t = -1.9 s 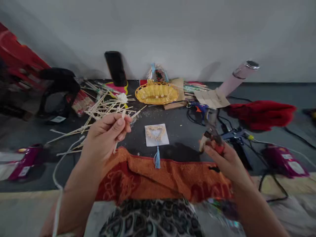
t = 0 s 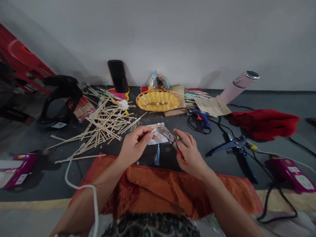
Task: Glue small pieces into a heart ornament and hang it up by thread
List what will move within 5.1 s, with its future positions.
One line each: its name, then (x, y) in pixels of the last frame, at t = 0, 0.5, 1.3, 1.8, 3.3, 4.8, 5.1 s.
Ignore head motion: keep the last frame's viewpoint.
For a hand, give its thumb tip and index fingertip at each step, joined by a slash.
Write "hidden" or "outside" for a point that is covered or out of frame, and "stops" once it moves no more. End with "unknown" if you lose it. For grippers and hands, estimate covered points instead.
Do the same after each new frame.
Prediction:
pruning shears with red and white handles: (173, 140) (170, 145) (166, 145) (168, 147) (173, 147) (184, 136) (188, 139)
thin bamboo stick: (141, 136) (145, 138) (144, 139) (144, 140) (147, 142) (149, 145) (148, 139)
left hand: (152, 134)/(153, 133) (156, 134)/(157, 134) (154, 135)/(156, 136) (155, 136)/(156, 137) (158, 139)/(158, 144) (161, 144)/(160, 148) (158, 136)/(157, 136)
right hand: (182, 153)/(172, 146) (176, 155)/(169, 149) (170, 155)/(165, 149) (172, 156)/(168, 147) (178, 157)/(171, 138) (182, 143)/(185, 131) (185, 142)/(188, 143)

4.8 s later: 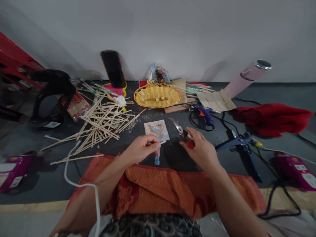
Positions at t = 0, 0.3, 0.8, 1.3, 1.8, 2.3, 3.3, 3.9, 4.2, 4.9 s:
pruning shears with red and white handles: (185, 134) (190, 137) (178, 144) (170, 144) (172, 149) (171, 150) stops
thin bamboo stick: (147, 145) (147, 139) (143, 135) (143, 136) (146, 140) (146, 142) (147, 143) (147, 143) (147, 143) (148, 147)
left hand: (161, 144)/(160, 148) (157, 136)/(156, 135) (153, 131)/(153, 132) (154, 132)/(153, 134) (157, 138)/(157, 140) (157, 139)/(156, 147) (159, 141)/(161, 147) (159, 141)/(157, 147) (159, 142)/(155, 148) (159, 143)/(156, 151)
right hand: (183, 142)/(186, 129) (186, 141)/(190, 141) (179, 150)/(176, 147) (175, 152)/(172, 148) (173, 155)/(172, 138) (175, 158)/(168, 142) (177, 158)/(170, 144) stops

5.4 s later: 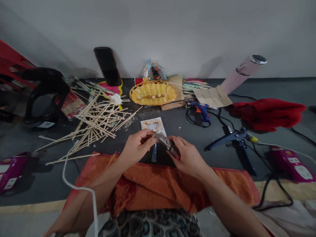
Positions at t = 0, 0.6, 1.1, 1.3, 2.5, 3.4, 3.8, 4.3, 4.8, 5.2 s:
pruning shears with red and white handles: (170, 145) (170, 147) (181, 135) (181, 134) (186, 136) stops
thin bamboo stick: (144, 140) (145, 141) (139, 136) (139, 142) (144, 147) (147, 150) stops
left hand: (156, 137)/(156, 140) (155, 139)/(154, 145) (149, 133)/(150, 137) (155, 141)/(156, 143) (160, 147)/(162, 150) (165, 153)/(168, 154) (166, 153)/(169, 152) (166, 150)/(165, 151) (166, 150)/(166, 152) (165, 149)/(165, 148)
right hand: (173, 155)/(167, 141) (175, 155)/(167, 141) (179, 144)/(181, 130) (180, 141)/(184, 132) (178, 149)/(174, 161) (169, 154)/(169, 163) (166, 157)/(169, 165) (168, 152)/(168, 151) (170, 150)/(168, 150) (170, 149)/(169, 150)

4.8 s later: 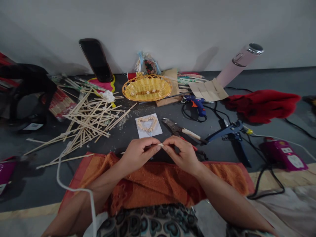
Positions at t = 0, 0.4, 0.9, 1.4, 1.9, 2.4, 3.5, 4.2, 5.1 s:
pruning shears with red and white handles: (181, 132) (181, 132) (181, 132) (181, 132) (181, 132) (180, 136) (162, 135) (160, 140) (162, 144)
thin bamboo stick: (143, 149) (143, 149) (143, 148) (141, 147) (139, 142) (138, 141) (131, 134) (134, 136) (137, 142)
left hand: (161, 147)/(161, 148) (160, 146)/(160, 145) (160, 145)/(159, 147) (157, 143)/(157, 144) (152, 138)/(153, 141) (152, 137)/(153, 140) (144, 129)/(146, 129) (147, 131)/(150, 133) (150, 136)/(152, 143)
right hand: (164, 147)/(163, 147) (165, 145)/(164, 146) (165, 144)/(164, 146) (169, 140)/(167, 141) (173, 137)/(170, 135) (183, 139)/(184, 137) (172, 144)/(167, 140) (165, 147)/(164, 142) (174, 150)/(163, 138)

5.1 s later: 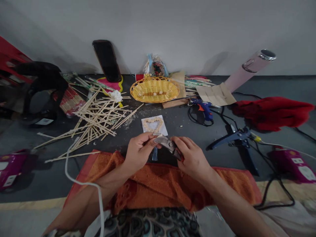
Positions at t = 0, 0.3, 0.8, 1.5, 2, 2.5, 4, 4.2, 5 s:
left hand: (158, 138)/(159, 145) (159, 138)/(160, 145) (160, 138)/(161, 140) (160, 139)/(156, 143) (161, 143)/(157, 148) (159, 139)/(156, 141) (161, 142)/(158, 145) (161, 143)/(158, 145) (162, 145)/(158, 150)

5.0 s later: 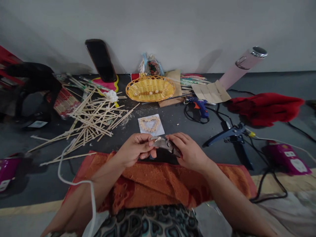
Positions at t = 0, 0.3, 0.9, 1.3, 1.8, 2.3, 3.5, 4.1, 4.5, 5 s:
pruning shears with red and white handles: (169, 145) (170, 148) (184, 134) (191, 137) (194, 139) stops
thin bamboo stick: (144, 144) (144, 146) (148, 136) (149, 138) (148, 136) (147, 137) (147, 143) (148, 146) stops
tiny bamboo piece: hidden hidden (168, 140) (168, 140) (168, 140) (167, 141) (161, 140) (163, 142) (165, 145) (165, 145)
left hand: (158, 143)/(154, 149) (157, 145)/(156, 152) (154, 134)/(154, 140) (156, 136)/(157, 141) (156, 137)/(157, 141) (158, 139)/(157, 142) (160, 140)/(161, 140) (162, 143)/(164, 143) (163, 145)/(165, 149) (162, 145)/(162, 151)
right hand: (176, 152)/(166, 139) (177, 154)/(165, 141) (182, 139)/(184, 127) (191, 142)/(194, 132) (186, 116)/(187, 117) (172, 140)/(174, 142) (163, 140)/(163, 139) (164, 141)/(165, 142) (165, 145)/(167, 145) (166, 144)/(167, 144)

